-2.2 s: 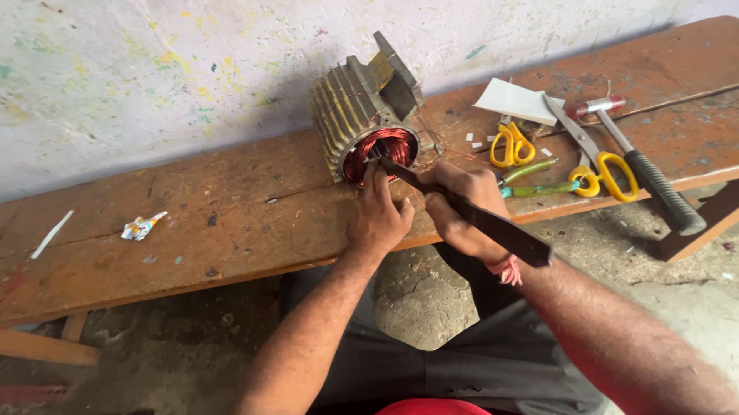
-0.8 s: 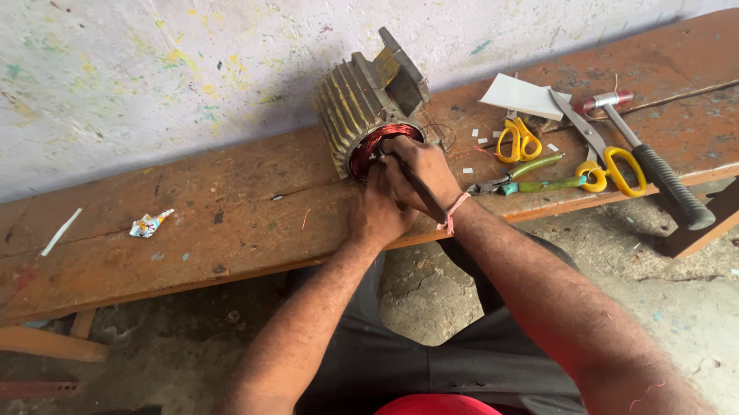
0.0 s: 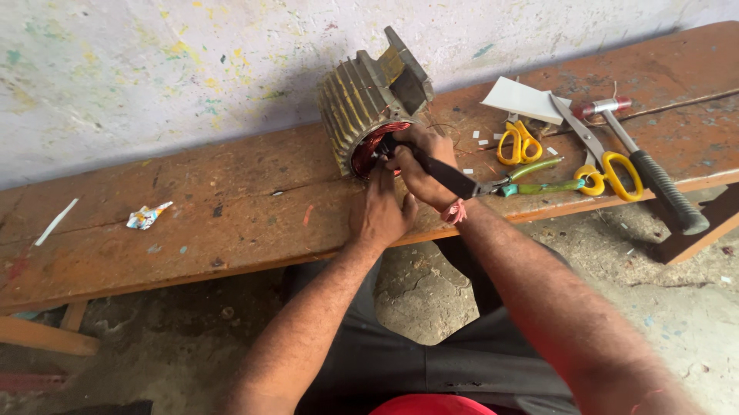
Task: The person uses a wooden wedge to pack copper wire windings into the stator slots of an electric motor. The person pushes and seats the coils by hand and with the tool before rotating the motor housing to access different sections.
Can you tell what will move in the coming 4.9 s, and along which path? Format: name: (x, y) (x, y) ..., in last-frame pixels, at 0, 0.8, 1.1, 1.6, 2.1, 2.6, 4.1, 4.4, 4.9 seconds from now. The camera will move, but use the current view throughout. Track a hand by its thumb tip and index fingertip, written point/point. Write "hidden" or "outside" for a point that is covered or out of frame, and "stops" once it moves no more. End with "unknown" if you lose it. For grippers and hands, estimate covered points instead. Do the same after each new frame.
long flat dark wooden wedge tool: (432, 167) (430, 157) (456, 174) (481, 173) (434, 188) (416, 181) (434, 177) (437, 162) (453, 196)
left hand: (411, 197)/(390, 159) (409, 198)/(390, 166) (404, 194)/(384, 161) (407, 198)/(381, 157) (407, 195)/(395, 164) (411, 197)/(392, 161) (412, 194)/(393, 164) (408, 192)/(390, 160) (419, 187)/(381, 145)
right hand: (400, 149)/(396, 138) (408, 144)/(402, 135) (428, 170)/(419, 161) (444, 170)/(431, 166) (404, 164)/(400, 151) (399, 163)/(394, 154) (405, 154)/(402, 145) (412, 148)/(406, 139) (425, 184)/(417, 174)

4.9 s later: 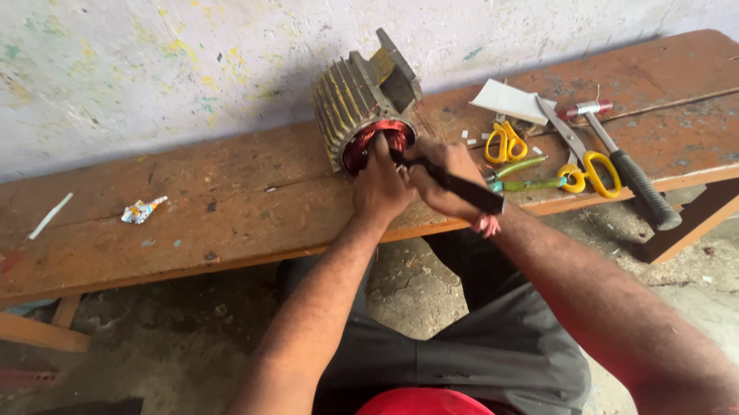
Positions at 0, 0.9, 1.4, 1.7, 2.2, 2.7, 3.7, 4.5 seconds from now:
long flat dark wooden wedge tool: (445, 180) (462, 149) (475, 191) (438, 182) (419, 171) (452, 184) (500, 205) (429, 177)
left hand: (413, 175)/(377, 134) (406, 183)/(378, 148) (408, 188)/(386, 151) (401, 189)/(388, 159) (404, 186)/(386, 160) (392, 181)/(380, 156) (401, 188)/(380, 154) (406, 191)/(386, 158)
right hand: (418, 168)/(411, 158) (433, 147)/(421, 148) (446, 169)/(439, 169) (420, 162)/(412, 157) (396, 148)/(391, 139) (428, 173)/(421, 166) (456, 178)/(448, 173) (404, 156)/(400, 148)

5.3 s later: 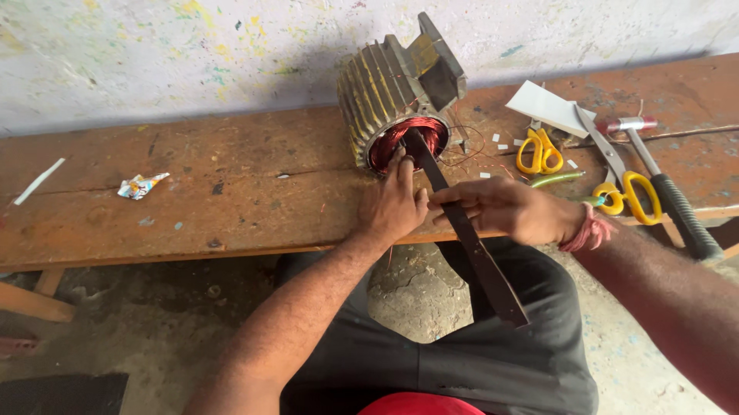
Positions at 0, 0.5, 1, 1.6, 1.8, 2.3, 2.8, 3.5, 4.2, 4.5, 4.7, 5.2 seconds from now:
long flat dark wooden wedge tool: (461, 221) (484, 207) (484, 211) (481, 214) (480, 212) (467, 206) (454, 203) (466, 199) (499, 232) (513, 208) (522, 207) (489, 219)
right hand: (469, 222)/(438, 201) (472, 197)/(449, 156) (453, 188)/(432, 154) (454, 176)/(451, 162) (451, 177)/(457, 157) (421, 192)/(423, 147) (411, 173)/(416, 153) (436, 175)/(418, 155) (469, 218)/(426, 169) (468, 191)/(430, 167) (471, 191)/(438, 162) (455, 193)/(430, 163)

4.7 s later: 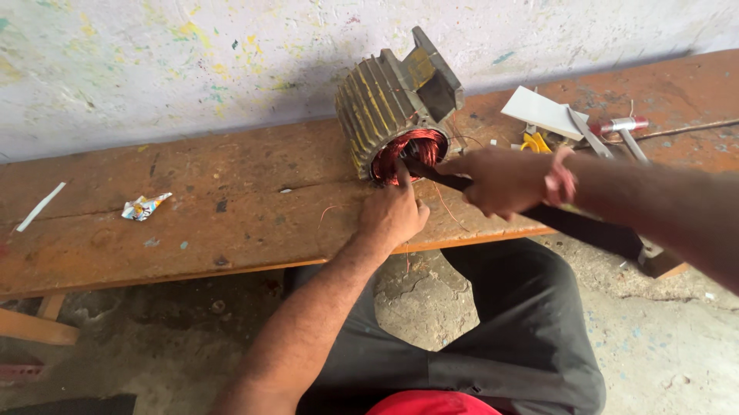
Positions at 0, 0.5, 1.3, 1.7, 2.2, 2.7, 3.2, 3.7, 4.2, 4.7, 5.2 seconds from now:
long flat dark wooden wedge tool: (522, 209) (490, 221) (487, 213) (483, 223) (496, 231) (608, 231) (569, 116) (582, 129) stops
left hand: (422, 202)/(392, 156) (409, 198)/(396, 162) (410, 201)/(396, 163) (416, 190)/(396, 157) (420, 198)/(388, 146) (411, 200)/(391, 152) (430, 198)/(393, 150) (412, 208)/(404, 160) (402, 218)/(399, 173) (395, 220)/(398, 178) (390, 215)/(397, 181)
right hand: (470, 196)/(435, 167) (454, 197)/(427, 169) (451, 190)/(423, 160) (452, 209)/(422, 169) (463, 215)/(428, 183) (603, 250)/(570, 199) (571, 139)/(574, 125) (410, 201)/(408, 148) (400, 180)/(404, 150) (391, 179)/(399, 149) (385, 191)/(401, 148)

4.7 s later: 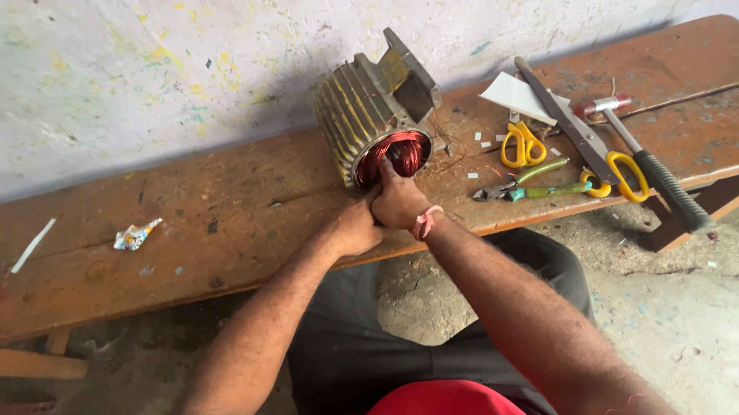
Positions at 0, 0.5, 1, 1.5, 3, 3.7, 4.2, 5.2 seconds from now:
finned motor housing with copper windings: (376, 112) (376, 112) (376, 112) (373, 111) (360, 126) (363, 122) stops
left hand: (383, 225)/(383, 183) (377, 221)/(382, 187) (307, 79)/(306, 75) (322, 66)/(331, 73) (324, 99)/(307, 105) (317, 119)/(302, 128) (318, 106)/(313, 121) (309, 103)/(318, 120)
right hand: (376, 185)/(383, 154) (371, 198)/(385, 153) (366, 187)/(388, 154) (399, 188)/(382, 155) (406, 201)/(389, 175) (390, 204)/(389, 177) (383, 204)/(389, 178) (385, 207)/(394, 181)

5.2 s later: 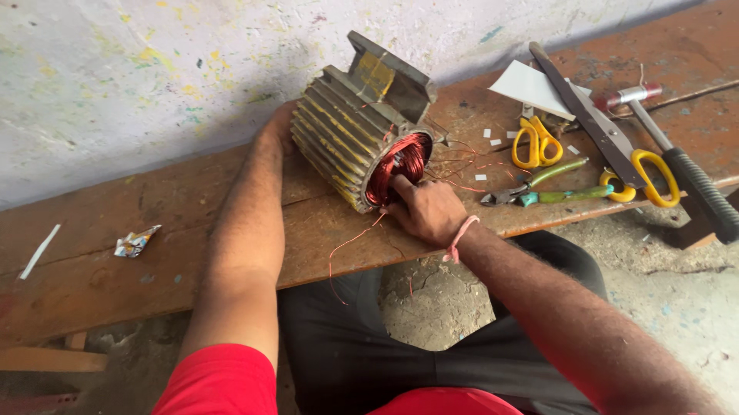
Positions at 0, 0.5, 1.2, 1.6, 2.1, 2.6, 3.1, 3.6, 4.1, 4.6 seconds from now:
long flat dark wooden wedge tool: (585, 114) (585, 114) (585, 114) (585, 114) (586, 126) (588, 107) (642, 57) (510, 284) (491, 291) (494, 316)
finned motor housing with copper windings: (364, 124) (365, 119) (359, 124) (371, 131) (365, 158) stops
left hand: (309, 100)/(320, 117) (305, 103)/(320, 117) (275, 103)/(289, 109) (303, 96)/(313, 96) (357, 212)/(356, 203) (409, 349)/(403, 343) (410, 354)/(403, 348) (409, 354)/(400, 346) (438, 293)/(430, 288) (404, 206)/(406, 202)
right hand: (387, 211)/(396, 183) (388, 205)/(392, 179) (466, 177)/(470, 148) (408, 90)/(423, 59) (535, 117)/(555, 88) (585, 141)/(604, 125) (662, 116)/(662, 111) (519, 303)/(515, 284) (500, 309)/(497, 297) (489, 334)/(471, 271)

